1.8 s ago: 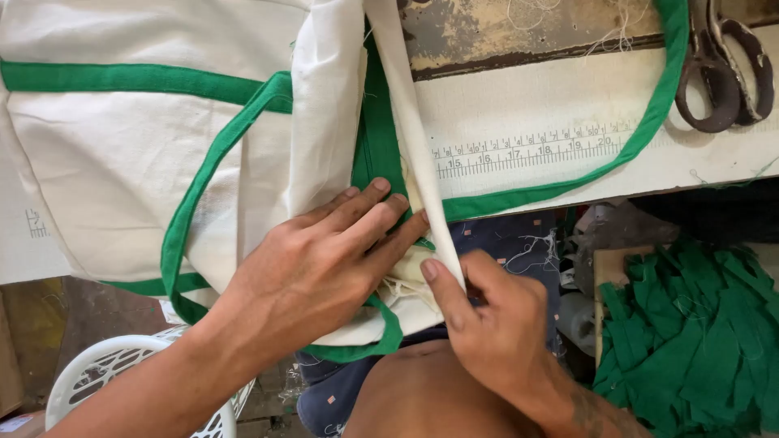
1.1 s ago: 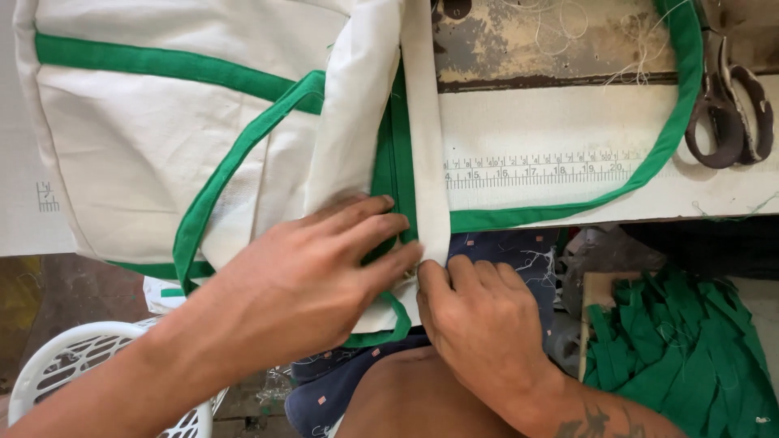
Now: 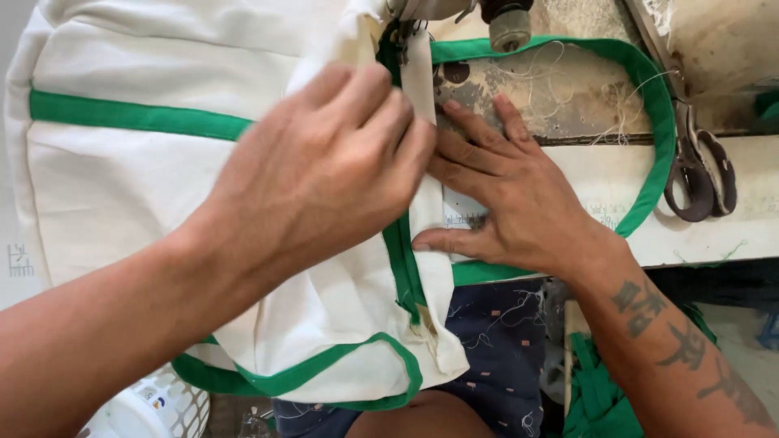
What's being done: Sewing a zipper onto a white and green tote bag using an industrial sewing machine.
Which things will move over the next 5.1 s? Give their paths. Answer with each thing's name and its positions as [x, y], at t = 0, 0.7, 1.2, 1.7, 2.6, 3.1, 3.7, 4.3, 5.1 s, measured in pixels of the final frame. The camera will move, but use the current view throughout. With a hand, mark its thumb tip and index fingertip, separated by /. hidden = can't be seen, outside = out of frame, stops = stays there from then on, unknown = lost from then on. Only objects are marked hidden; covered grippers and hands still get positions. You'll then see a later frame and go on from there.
white tote bag with green straps and zipper: [195, 183] [230, 102] [229, 101] [217, 114] [210, 15] [216, 149] [222, 165] [227, 170] [225, 161]
left hand: [395, 117]/[387, 135] [379, 195]/[405, 134] [376, 199]/[404, 146] [372, 197]/[409, 151] [351, 122]/[393, 81] [382, 334]/[368, 346] [368, 238]/[385, 222] [375, 243]/[395, 207] [369, 241]/[375, 225]
right hand: [418, 245]/[413, 142] [413, 240]/[402, 132] [423, 244]/[410, 129] [422, 244]/[405, 141] [414, 178]/[400, 77] [389, 149]/[395, 116] [429, 293]/[445, 303] [411, 242]/[452, 240] [423, 269]/[431, 271]

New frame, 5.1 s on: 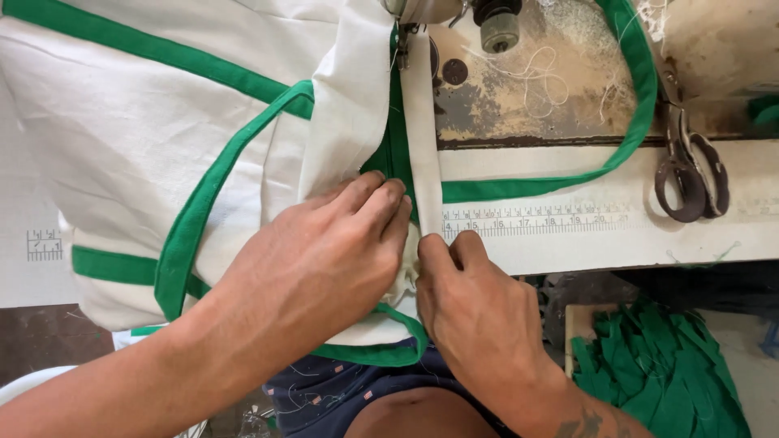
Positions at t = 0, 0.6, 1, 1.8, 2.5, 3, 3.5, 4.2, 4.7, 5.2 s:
white tote bag with green straps and zipper: [243, 158] [251, 145] [252, 144] [245, 146] [237, 142] [236, 129] [226, 77] outside [211, 73] [228, 127]
left hand: [378, 237]/[384, 222] [378, 237]/[412, 191] [374, 242]/[424, 190] [373, 206]/[386, 175] [413, 180]/[399, 123] [405, 191]/[388, 157] [395, 136]/[391, 94] [303, 166]/[287, 72] [313, 250]/[209, 188] [396, 256]/[413, 171]
right hand: [430, 267]/[437, 269] [409, 269]/[420, 278] [424, 221]/[425, 162] [425, 237]/[418, 165] [425, 241]/[414, 169] [423, 233]/[414, 159] [419, 184]/[404, 114] [399, 157]/[385, 141] [431, 322]/[438, 328] [395, 391]/[429, 336]

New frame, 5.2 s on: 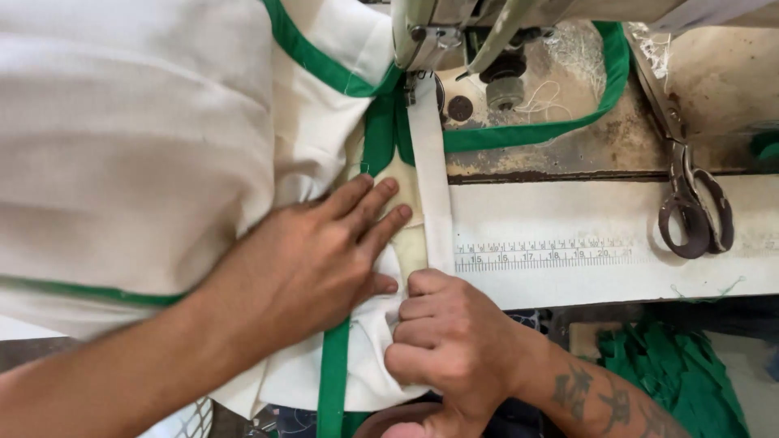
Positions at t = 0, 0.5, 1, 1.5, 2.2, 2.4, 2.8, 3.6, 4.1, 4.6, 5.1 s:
white tote bag with green straps and zipper: [231, 170] [245, 182] [247, 190] [244, 179] [242, 181] [241, 183] [245, 179] [230, 149] [238, 150] stops
left hand: [394, 289]/[410, 205] [411, 257]/[433, 190] [395, 242]/[406, 218] [390, 215]/[421, 188] [415, 235]/[413, 164] [410, 231]/[415, 162] [423, 242]/[397, 152] [407, 216]/[401, 122] [358, 199]/[399, 161] [354, 191]/[399, 170] [393, 213]/[411, 151]
right hand: [390, 436]/[425, 374] outside/[384, 348] [423, 258]/[426, 203] [422, 268]/[422, 207] [415, 230]/[414, 155] [417, 226]/[414, 156] [419, 227]/[417, 161] [418, 198]/[409, 140] [414, 173]/[412, 113] [416, 219]/[418, 155] [416, 216]/[418, 149]

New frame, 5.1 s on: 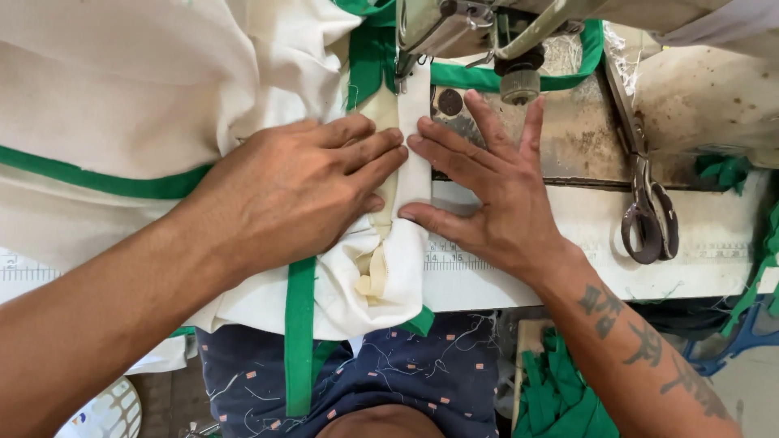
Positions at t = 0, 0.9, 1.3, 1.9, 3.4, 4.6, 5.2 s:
white tote bag with green straps and zipper: [213, 128] [206, 129] [208, 133] [220, 101] [231, 10] [202, 257] [203, 188]
left hand: [381, 205]/[405, 141] [379, 203]/[409, 153] [371, 208]/[408, 143] [373, 184]/[405, 126] outside [391, 280]/[394, 161] [371, 230]/[376, 201]
right hand: [402, 211]/[412, 140] [406, 254]/[416, 262] [407, 215]/[415, 148] [409, 188]/[411, 126] [428, 155]/[427, 100] outside [436, 353]/[418, 335]

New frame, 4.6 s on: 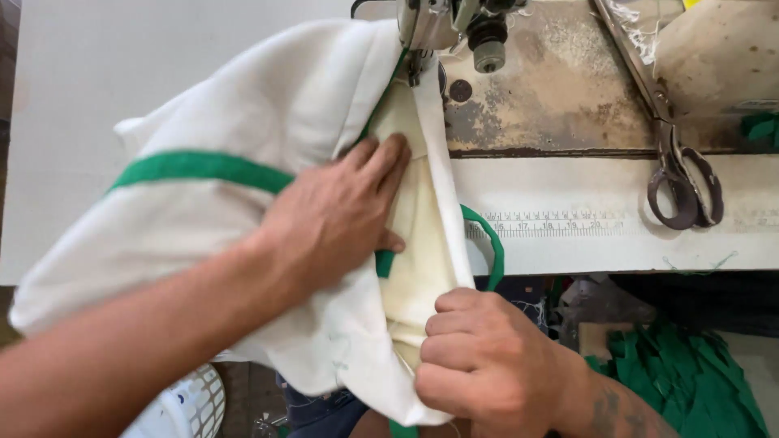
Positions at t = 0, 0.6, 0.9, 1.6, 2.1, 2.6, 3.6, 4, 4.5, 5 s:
white tote bag with green straps and zipper: [250, 207] [256, 170] [264, 179] [266, 184] [282, 163] [279, 260] [285, 173] [284, 167] [313, 240] [301, 188]
left hand: [408, 246]/[404, 142] [387, 201]/[392, 179] [404, 268]/[342, 214] [348, 210]/[430, 170] [371, 225]/[438, 179] [391, 210]/[471, 196] [359, 284]/[439, 204] [403, 194]/[437, 173] [436, 164]/[445, 172] [429, 171]/[446, 151]
right hand: [438, 411]/[469, 392] [448, 309]/[438, 300] [484, 298]/[480, 291] [498, 299]/[539, 350] [445, 327]/[524, 270] [417, 280]/[484, 235] [449, 338]/[470, 345] [480, 335]/[490, 346] [534, 304]/[507, 289] [470, 286]/[500, 297]

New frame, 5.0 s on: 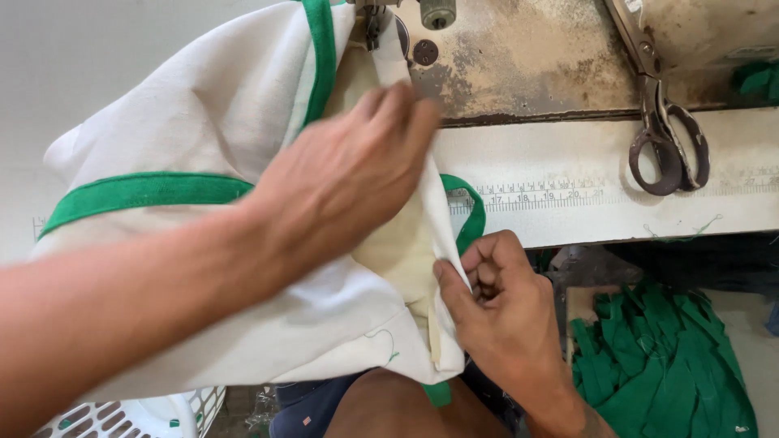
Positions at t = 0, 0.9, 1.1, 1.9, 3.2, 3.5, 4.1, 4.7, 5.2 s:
white tote bag with green straps and zipper: [250, 176] [201, 158] [204, 159] [194, 141] [227, 202] [210, 146] [239, 186] [240, 240] [215, 170]
left hand: [391, 149]/[407, 127] [347, 239]/[383, 117] [334, 232]/[392, 129] [328, 248]/[386, 115] [332, 185]/[385, 52] [346, 274]/[356, 233] [409, 345]/[397, 271] [326, 209]/[364, 124] [377, 196]/[399, 147]
right hand: [442, 270]/[473, 280] [412, 287]/[415, 278] [382, 313]/[412, 294] [390, 190]/[385, 101] [393, 120]/[377, 42] [426, 252]/[458, 220] [393, 243]/[448, 197] [429, 237]/[456, 236] [404, 263]/[421, 273]

